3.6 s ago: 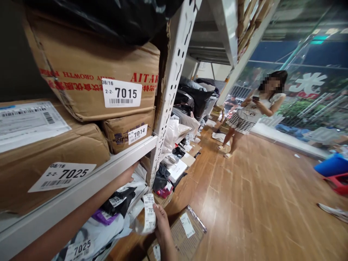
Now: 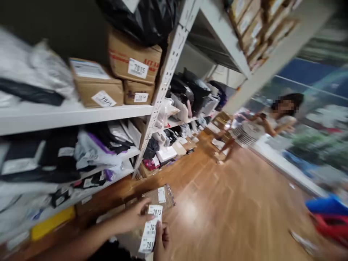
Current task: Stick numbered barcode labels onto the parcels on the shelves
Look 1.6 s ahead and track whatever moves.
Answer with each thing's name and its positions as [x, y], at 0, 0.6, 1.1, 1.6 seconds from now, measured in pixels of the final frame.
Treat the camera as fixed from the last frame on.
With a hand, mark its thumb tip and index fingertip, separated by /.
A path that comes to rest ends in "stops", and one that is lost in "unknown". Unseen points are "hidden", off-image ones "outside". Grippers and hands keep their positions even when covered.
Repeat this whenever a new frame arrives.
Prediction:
strip of numbered barcode labels: [151, 229] outside outside outside
barcode label 7013: [155, 212] outside outside hidden
right hand: [161, 223]/[156, 234] outside/[111, 260] outside [127, 252]/[129, 248]

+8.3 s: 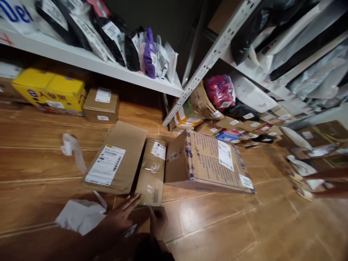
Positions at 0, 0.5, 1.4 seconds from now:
strip of numbered barcode labels: [128, 231] [128, 214] [107, 217]
left hand: [132, 220]/[132, 225] [127, 203]/[132, 212] [106, 203]/[105, 213]
right hand: [149, 206]/[149, 210] [140, 214]/[137, 211] [112, 211]/[117, 208]

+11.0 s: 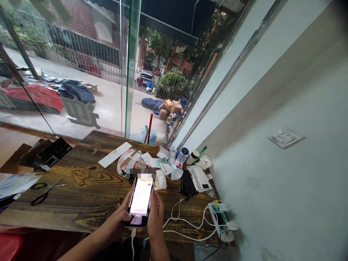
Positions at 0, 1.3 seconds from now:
smartphone: [140, 200] [106, 172]
left hand: [130, 219]/[134, 189] [95, 166]/[107, 164]
right hand: [151, 196]/[149, 190] [165, 169]/[167, 173]

